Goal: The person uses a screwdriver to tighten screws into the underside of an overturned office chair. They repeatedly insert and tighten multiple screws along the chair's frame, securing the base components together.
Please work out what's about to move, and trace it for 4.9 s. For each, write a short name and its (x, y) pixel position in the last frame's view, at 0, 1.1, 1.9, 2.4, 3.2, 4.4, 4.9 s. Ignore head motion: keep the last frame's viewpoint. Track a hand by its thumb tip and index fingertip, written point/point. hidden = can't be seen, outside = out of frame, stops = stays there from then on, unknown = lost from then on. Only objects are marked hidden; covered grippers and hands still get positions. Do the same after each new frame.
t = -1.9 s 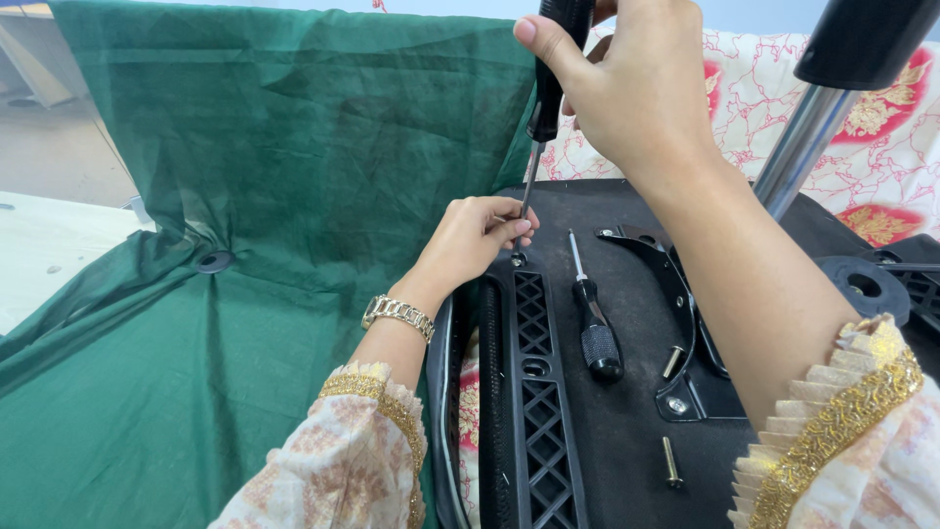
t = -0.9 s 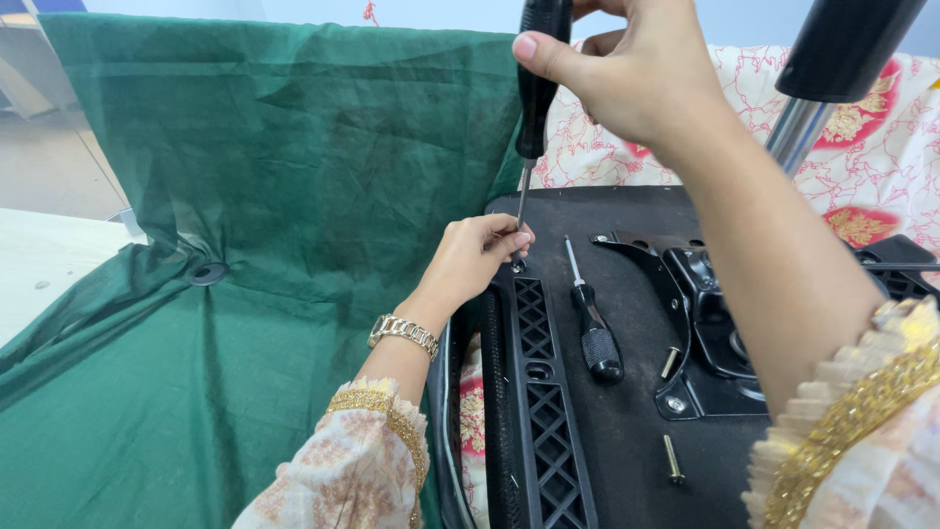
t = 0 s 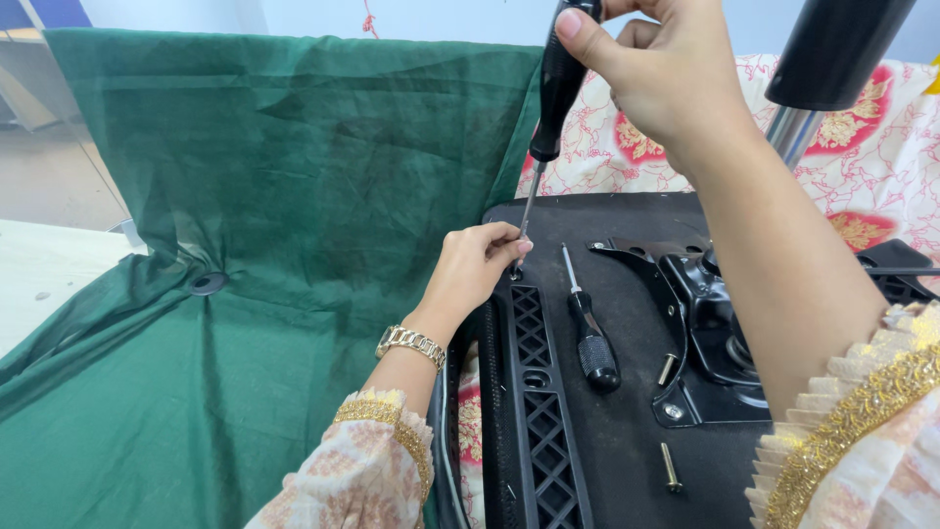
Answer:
long black-handled screwdriver: (548, 135) (533, 136) (544, 132) (537, 126) (560, 126) (567, 135) (556, 133)
left hand: (528, 244)/(520, 240) (532, 247)/(512, 248) (492, 263)/(499, 288) (497, 268)/(503, 302) (497, 274)/(506, 308) stops
right hand: (567, 23)/(583, 16) (545, 23)/(561, 2) (545, 34)/(573, 17) (551, 22)/(552, 25) (581, 12)/(583, 4) (593, 16)/outside (579, 23)/outside

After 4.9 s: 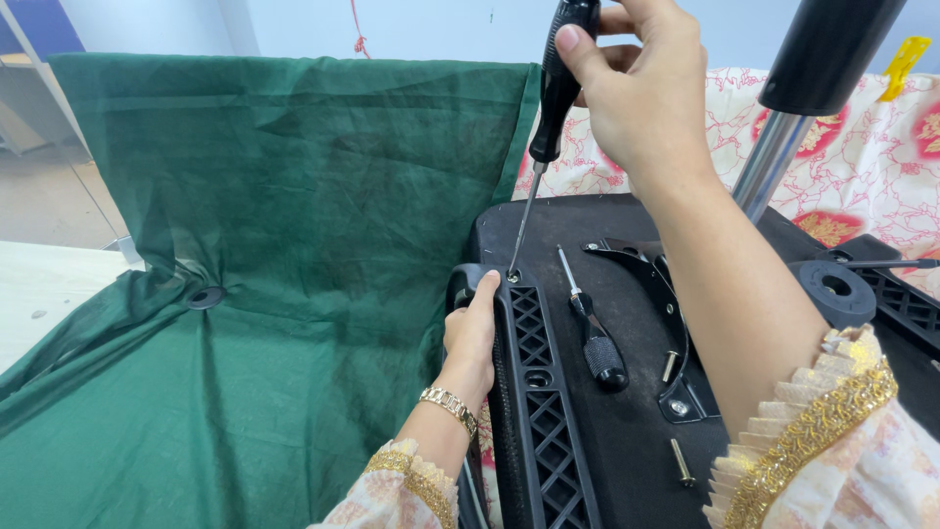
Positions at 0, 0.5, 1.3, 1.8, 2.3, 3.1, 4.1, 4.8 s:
right hand: (565, 37)/(576, 1) (545, 36)/outside (578, 24)/outside (580, 28)/outside (582, 29)/outside (571, 28)/outside (555, 29)/(581, 26) (569, 27)/outside

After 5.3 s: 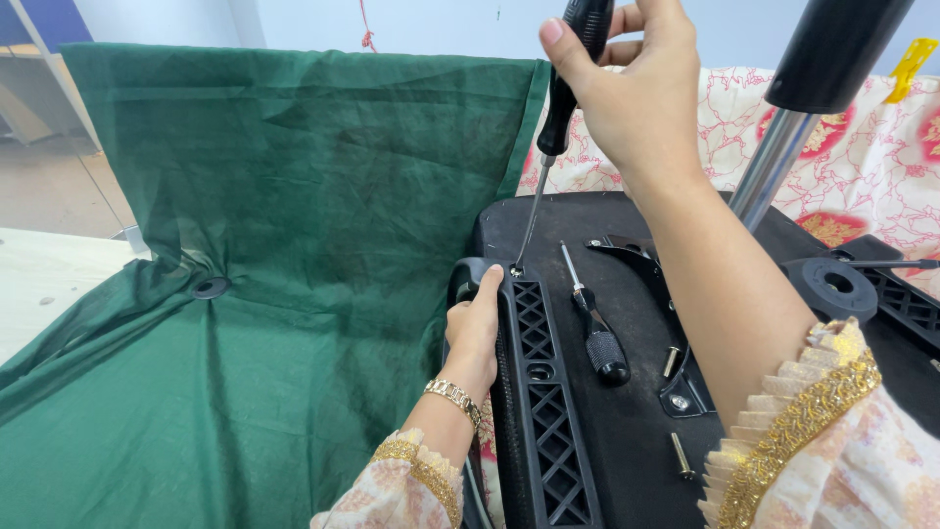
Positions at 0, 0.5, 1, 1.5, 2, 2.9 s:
long black-handled screwdriver: (554, 132) (564, 128) (568, 129) (569, 130) (557, 142) (598, 166)
right hand: (558, 26)/(589, 15) (590, 25)/outside (598, 22)/outside (591, 19)/outside (579, 32)/outside (609, 113)/(673, 28)

